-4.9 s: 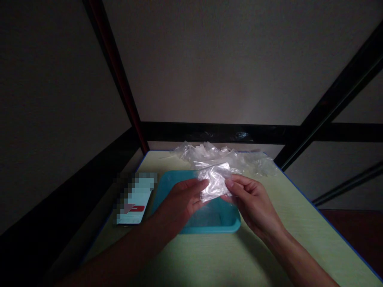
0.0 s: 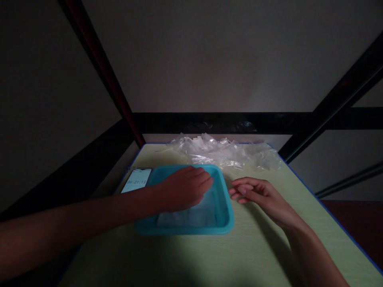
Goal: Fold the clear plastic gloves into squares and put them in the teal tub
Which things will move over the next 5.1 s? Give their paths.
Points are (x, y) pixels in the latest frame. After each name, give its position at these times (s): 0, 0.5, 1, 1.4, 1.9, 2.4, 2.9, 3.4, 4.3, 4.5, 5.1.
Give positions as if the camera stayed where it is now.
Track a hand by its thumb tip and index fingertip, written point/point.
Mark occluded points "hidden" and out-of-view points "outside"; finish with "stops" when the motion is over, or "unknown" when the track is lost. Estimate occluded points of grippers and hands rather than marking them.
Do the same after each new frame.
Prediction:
left hand: (201, 193)/(205, 187) (201, 194)/(194, 198) (203, 207)/(196, 204) (200, 207)/(206, 203) (189, 221)/(210, 207) (193, 221)/(210, 204) (193, 225)/(210, 204) (195, 225)/(210, 202) (192, 225)/(213, 216) (191, 220)/(213, 214) (190, 208)/(204, 211)
right hand: (237, 188)/(231, 185) (236, 187)/(230, 185) (236, 188)/(229, 185) (235, 188)/(228, 185) (232, 189)/(226, 187) (232, 191)/(225, 188) stops

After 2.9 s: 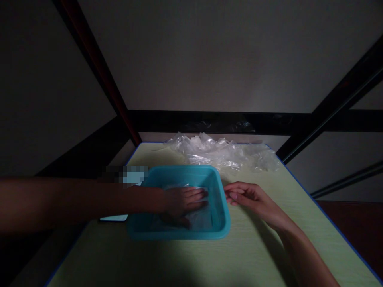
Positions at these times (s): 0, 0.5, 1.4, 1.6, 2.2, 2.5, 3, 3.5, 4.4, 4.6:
folded clear plastic glove: (194, 205) (195, 204) (193, 204) (193, 204) (194, 205) (195, 205) (180, 180) (168, 157) stops
teal plastic tub: (181, 203) (181, 203) (181, 203) (181, 203) (181, 203) (181, 203) (181, 203) (181, 203) (178, 179) (173, 166)
left hand: (189, 227)/(207, 205) (191, 227)/(206, 203) (187, 227)/(210, 218) (187, 222)/(209, 216) (186, 210)/(200, 212) (179, 213)/(200, 206) unknown

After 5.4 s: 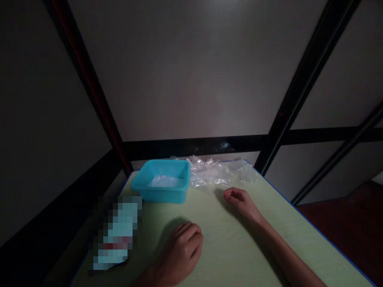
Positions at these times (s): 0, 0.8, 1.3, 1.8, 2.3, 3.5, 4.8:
clear plastic glove: (238, 171) (225, 182) (188, 217) (185, 238) (175, 244) (198, 231) (195, 244)
left hand: (198, 239)/(202, 249) (195, 226)/(197, 226) (181, 207)/(186, 195) (186, 213)/(190, 217) (184, 213)/(186, 237) (184, 205)/(196, 212) outside/(230, 278)
right hand: (224, 194)/(225, 197) (227, 198)/(220, 189) (197, 250)/(187, 246) (214, 237)/(205, 237) (207, 231)/(195, 210) (191, 256)/(194, 261) (201, 233)/(193, 239)

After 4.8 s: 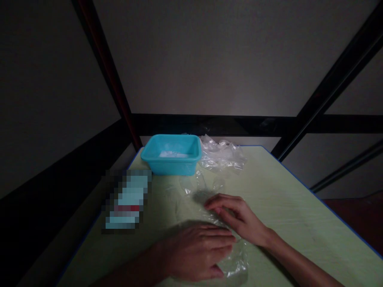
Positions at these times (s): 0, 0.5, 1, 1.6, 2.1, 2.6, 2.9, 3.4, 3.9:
clear plastic glove: (206, 219) (208, 226) (209, 223) (209, 234) (209, 236) (210, 236) (211, 235) stops
left hand: (227, 275)/(243, 255) outside/(253, 274) outside/(252, 274) (197, 196)/(204, 185) (196, 197)/(195, 182) (195, 197)/(195, 183) (194, 198)/(194, 184) (207, 220)/(207, 198) (210, 226)/(207, 200)
right hand: (214, 209)/(205, 213) (200, 226)/(189, 201) (199, 190)/(195, 173) (215, 196)/(197, 181) (199, 201)/(195, 185) (197, 205)/(195, 184) (215, 196)/(207, 179) (205, 218)/(202, 195) (229, 215)/(224, 191)

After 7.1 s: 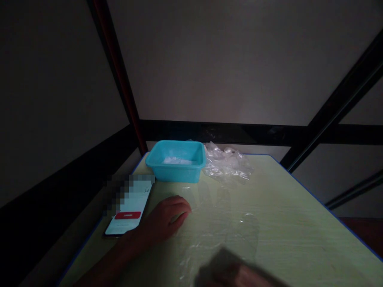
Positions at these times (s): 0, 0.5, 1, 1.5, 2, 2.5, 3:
clear plastic glove: (218, 235) (209, 256) outside (216, 233) (220, 234) (223, 240) (214, 234)
left hand: (187, 213)/(191, 217) (183, 206)/(188, 211) (177, 200)/(195, 224) (170, 181)/(189, 197) (187, 218)/(186, 195) (199, 250)/(209, 241) (167, 210)/(168, 198)

